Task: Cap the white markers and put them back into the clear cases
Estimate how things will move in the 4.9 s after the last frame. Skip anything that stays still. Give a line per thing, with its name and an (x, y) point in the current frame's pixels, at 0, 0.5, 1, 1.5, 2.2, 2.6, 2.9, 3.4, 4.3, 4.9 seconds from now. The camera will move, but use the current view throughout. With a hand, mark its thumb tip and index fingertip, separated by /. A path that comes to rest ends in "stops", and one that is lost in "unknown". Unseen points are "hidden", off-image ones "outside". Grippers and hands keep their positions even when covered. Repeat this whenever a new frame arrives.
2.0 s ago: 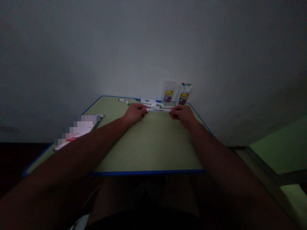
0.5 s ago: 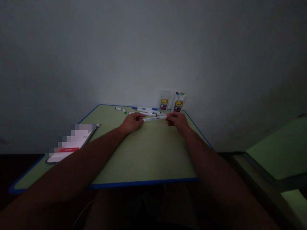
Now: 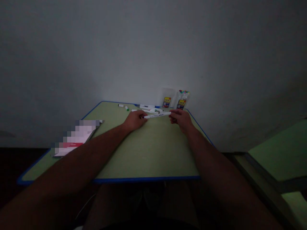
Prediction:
white marker with pink end: (158, 115) (158, 115) (158, 114) (158, 114) (159, 114) (160, 114) (161, 114) (161, 113) (169, 109) (194, 85)
left hand: (146, 120)/(147, 118) (146, 119)/(147, 117) (146, 119)/(148, 116) (146, 120)/(148, 118) (147, 120)/(149, 118) (147, 118)/(150, 117) (148, 119)/(150, 118) (149, 120)/(150, 118) (153, 126)/(152, 119) (153, 126)/(152, 119)
right hand: (170, 114)/(170, 112) (170, 114)/(170, 111) (170, 113)/(170, 111) (170, 112)/(171, 110) (171, 111)/(172, 110) (171, 111)/(173, 110) (173, 110)/(173, 109) (172, 108)/(173, 107) (180, 100)/(180, 99) (205, 71)/(207, 70)

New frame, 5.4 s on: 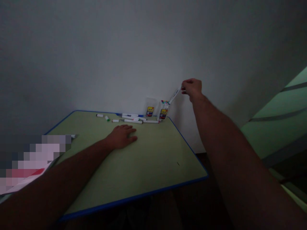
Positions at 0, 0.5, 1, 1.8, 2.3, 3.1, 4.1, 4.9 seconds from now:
white marker with pink end: (175, 95) (172, 96) (169, 102) (166, 108) stops
right hand: (182, 84)/(183, 83) (178, 87)/(178, 86) (173, 96)/(172, 93) (169, 104)/(168, 102) stops

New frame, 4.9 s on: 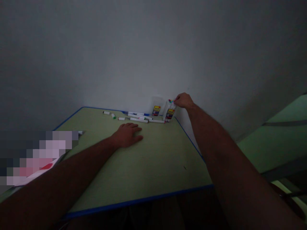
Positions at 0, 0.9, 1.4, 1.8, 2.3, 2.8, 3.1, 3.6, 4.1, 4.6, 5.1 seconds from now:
white marker with grey neck: (139, 119) (139, 119) (139, 119) (139, 119) (139, 119) (139, 119) (138, 120) (140, 122) (145, 127) stops
left hand: (143, 137)/(142, 129) (142, 136)/(141, 129) (137, 133)/(135, 129) (136, 133)/(135, 129) (121, 123)/(120, 118) (121, 125)/(119, 117) (121, 125)/(121, 117) (121, 126)/(123, 117) (121, 126)/(123, 118) (121, 126)/(124, 118) (121, 125)/(123, 122)
right hand: (175, 103)/(175, 102) (174, 104)/(173, 106) (158, 119)/(157, 118) (158, 120)/(158, 121) (152, 125)/(150, 123) (148, 126)/(146, 120) (147, 127)/(144, 120) (148, 127)/(144, 122) (152, 129)/(150, 124) (150, 132)/(148, 126) (150, 131)/(148, 128)

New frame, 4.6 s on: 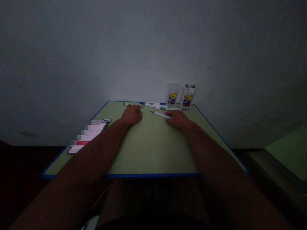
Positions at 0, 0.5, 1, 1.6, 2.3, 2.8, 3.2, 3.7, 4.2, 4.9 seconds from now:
white marker with grey neck: (162, 115) (163, 116) (163, 116) (165, 112) (168, 112) (168, 113) (167, 114) (166, 114) (165, 113) (162, 114)
white marker cap: (141, 110) (140, 113) (140, 113) (144, 111) (146, 112) (147, 112) (147, 112) (146, 112) (144, 111) (144, 110)
left hand: (140, 115)/(142, 108) (140, 114)/(141, 112) (139, 115)/(141, 113) (143, 114)/(145, 111) stops

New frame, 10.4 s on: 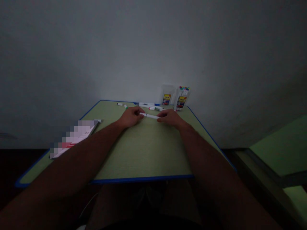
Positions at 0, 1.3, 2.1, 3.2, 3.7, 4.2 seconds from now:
white marker with grey neck: (153, 117) (152, 117) (155, 110) (154, 112) stops
right hand: (158, 120)/(157, 118) (157, 120)/(156, 118) (161, 112)/(161, 108) (163, 115)/(162, 112) stops

